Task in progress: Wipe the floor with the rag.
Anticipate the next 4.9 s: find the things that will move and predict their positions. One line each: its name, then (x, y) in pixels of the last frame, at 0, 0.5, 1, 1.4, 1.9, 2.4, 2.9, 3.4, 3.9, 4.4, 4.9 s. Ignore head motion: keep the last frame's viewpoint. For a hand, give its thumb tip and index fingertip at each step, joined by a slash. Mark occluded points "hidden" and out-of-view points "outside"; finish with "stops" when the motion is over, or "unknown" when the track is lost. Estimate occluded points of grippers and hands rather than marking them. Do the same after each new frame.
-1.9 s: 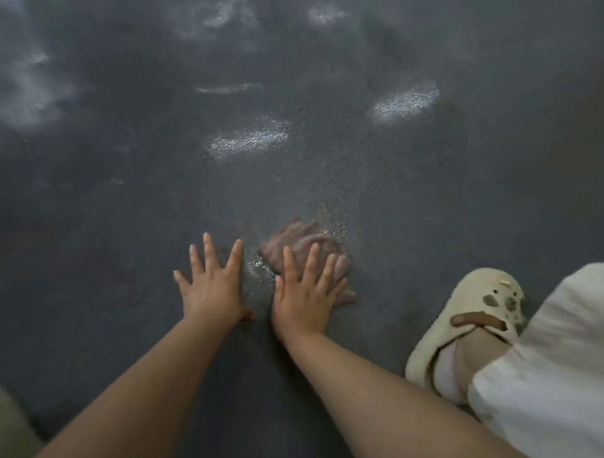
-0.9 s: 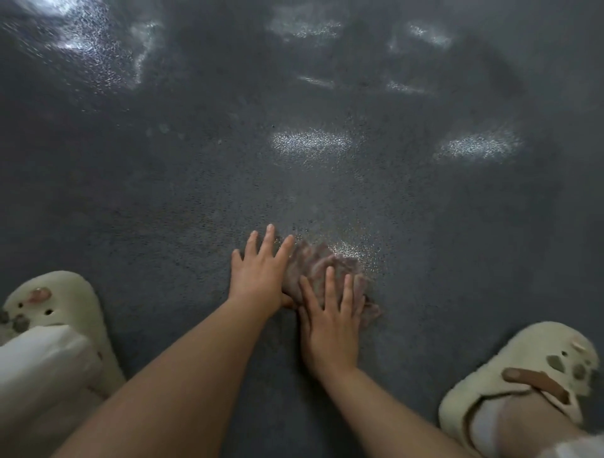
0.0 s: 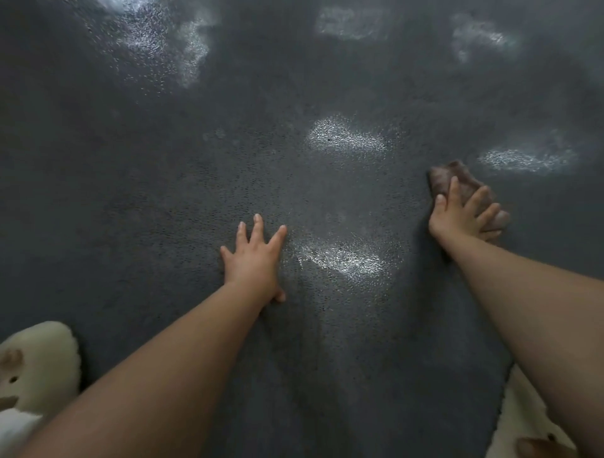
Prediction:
brown cloth rag: (466, 198) (329, 289) (437, 236) (297, 271) (319, 217) (224, 282) (301, 150) (255, 113) (191, 248) (311, 228) (147, 282)
left hand: (284, 296)/(281, 220) (280, 285)/(282, 220) (283, 295)/(281, 218) (238, 273)/(261, 217) (201, 288)/(194, 215) (168, 247)/(178, 212) (179, 247)/(173, 177) (180, 249)/(177, 181) (107, 247)/(119, 218) (132, 277)/(140, 239) (125, 287)/(105, 266)
right hand: (440, 196)/(454, 180) (304, 315)/(307, 287) (407, 230)/(425, 212) (266, 291)/(268, 264) (299, 234)/(302, 209) (204, 322)/(197, 295) (283, 162)/(287, 140) (228, 120)/(233, 97) (166, 281)/(167, 260) (291, 245)/(305, 219) (149, 286)/(152, 253)

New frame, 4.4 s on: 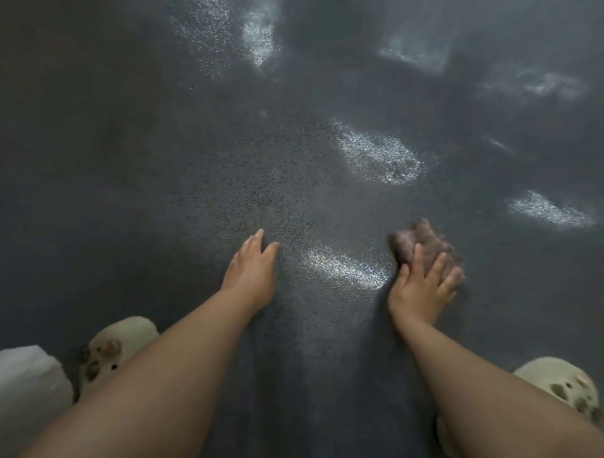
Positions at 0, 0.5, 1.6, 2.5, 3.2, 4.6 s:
brown cloth rag: (426, 255) (281, 274) (271, 243) (274, 261) (274, 276) (297, 158)
left hand: (268, 267)/(275, 233) (261, 274)/(241, 251) (258, 250)/(252, 220) (296, 286)/(290, 269) (257, 270)/(251, 284) (327, 168)/(324, 138)
right hand: (404, 267)/(418, 245) (288, 279)/(289, 249) (286, 240)/(286, 226) (303, 243)/(314, 228) (292, 249)/(302, 245) (334, 180)/(338, 172)

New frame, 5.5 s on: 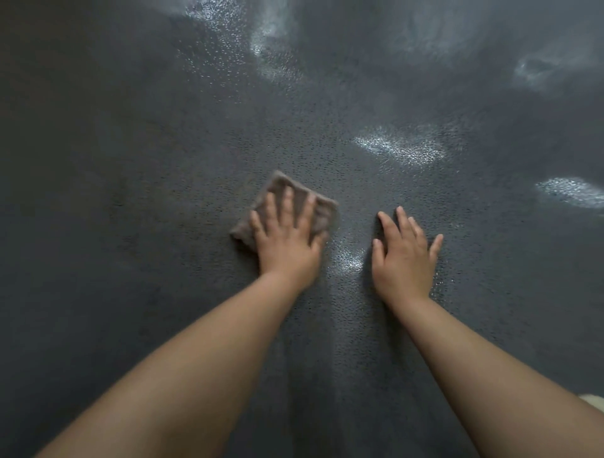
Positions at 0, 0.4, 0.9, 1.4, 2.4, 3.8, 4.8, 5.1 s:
brown cloth rag: (286, 217) (232, 225) (222, 278) (200, 278) (172, 319) (309, 385) (347, 448) (360, 422)
left hand: (323, 227)/(308, 187) (261, 235)/(251, 198) (252, 272)/(231, 243) (225, 281)/(208, 249) (198, 315)/(167, 293) (346, 433)/(340, 389) (328, 440)/(333, 403) (290, 409)/(270, 338)
right hand: (377, 239)/(382, 210) (331, 264)/(341, 242) (329, 271)/(333, 242) (325, 297)/(332, 267) (335, 352)/(343, 312) (351, 366)/(351, 327) (360, 401)/(359, 372) (306, 444)/(329, 392)

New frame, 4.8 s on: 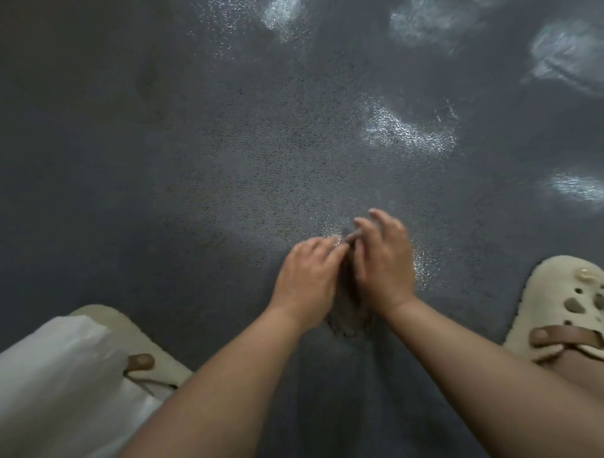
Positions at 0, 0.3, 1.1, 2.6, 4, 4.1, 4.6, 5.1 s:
brown cloth rag: (346, 279) (358, 270) (364, 159) (425, 269) (460, 292) (450, 285) (459, 267) (570, 290)
left hand: (331, 269)/(335, 253) (297, 258)/(283, 197) (292, 247)/(268, 192) (322, 277)/(309, 243) (440, 340)/(431, 278) (419, 325)/(409, 266) (424, 328)/(404, 258) (457, 309)/(446, 244)
right hand: (359, 236)/(359, 218) (310, 285)/(331, 251) (321, 156)/(349, 125) (391, 297)/(390, 253) (475, 356)/(481, 311) (460, 332)/(462, 290) (421, 286)/(426, 247) (519, 281)/(551, 255)

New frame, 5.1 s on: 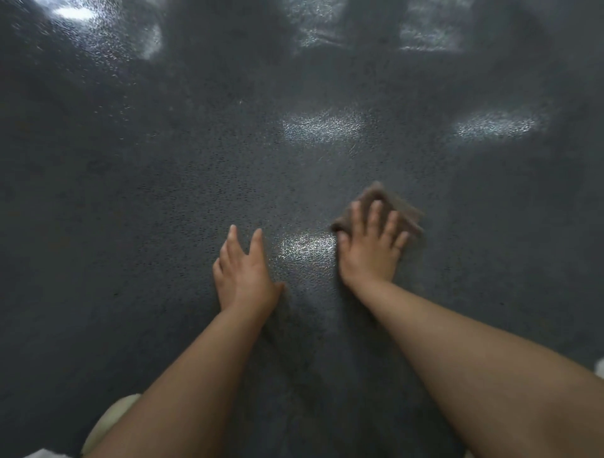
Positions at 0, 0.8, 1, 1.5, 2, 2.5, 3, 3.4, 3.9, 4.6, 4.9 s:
brown cloth rag: (377, 222) (439, 250) (369, 301) (502, 277) (487, 253) (531, 274) (545, 295) (558, 212) (564, 270) (585, 247) (591, 343)
left hand: (285, 276)/(254, 220) (343, 310)/(335, 243) (341, 315)/(339, 253) (381, 329)/(389, 263) (431, 320)/(439, 250) (424, 325)/(447, 263) (460, 325)/(474, 264) (459, 336)/(471, 267) (452, 332)/(466, 268) (458, 340)/(469, 269) (446, 347)/(468, 288)
right hand: (338, 230)/(356, 198) (396, 257)/(419, 231) (337, 337)/(336, 307) (460, 281)/(488, 258) (441, 264)/(457, 230) (495, 279)/(516, 256) (494, 283)/(536, 271) (506, 205)/(546, 185) (513, 265)/(549, 250) (539, 243)/(563, 223) (539, 326)/(570, 316)

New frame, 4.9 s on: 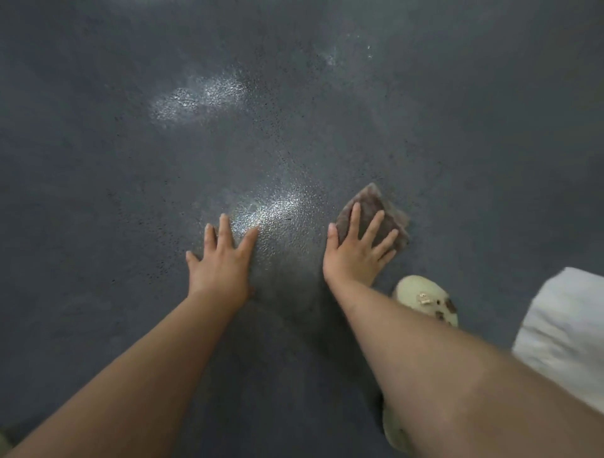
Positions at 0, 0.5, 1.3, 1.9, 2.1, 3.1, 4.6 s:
brown cloth rag: (371, 222) (345, 216) (313, 243) (267, 238) (269, 189) (335, 277) (183, 433)
left hand: (250, 282)/(251, 218) (241, 326)/(220, 254) (219, 345)/(185, 287) (192, 375)/(138, 303) (182, 385)/(140, 306) (179, 385)/(122, 308) outside/(53, 448)
right hand: (330, 225)/(356, 206) (307, 233)/(323, 198) (277, 263)/(288, 226) (241, 266)/(243, 225) (227, 204)/(246, 173) (289, 285)/(320, 258) outside/(199, 413)

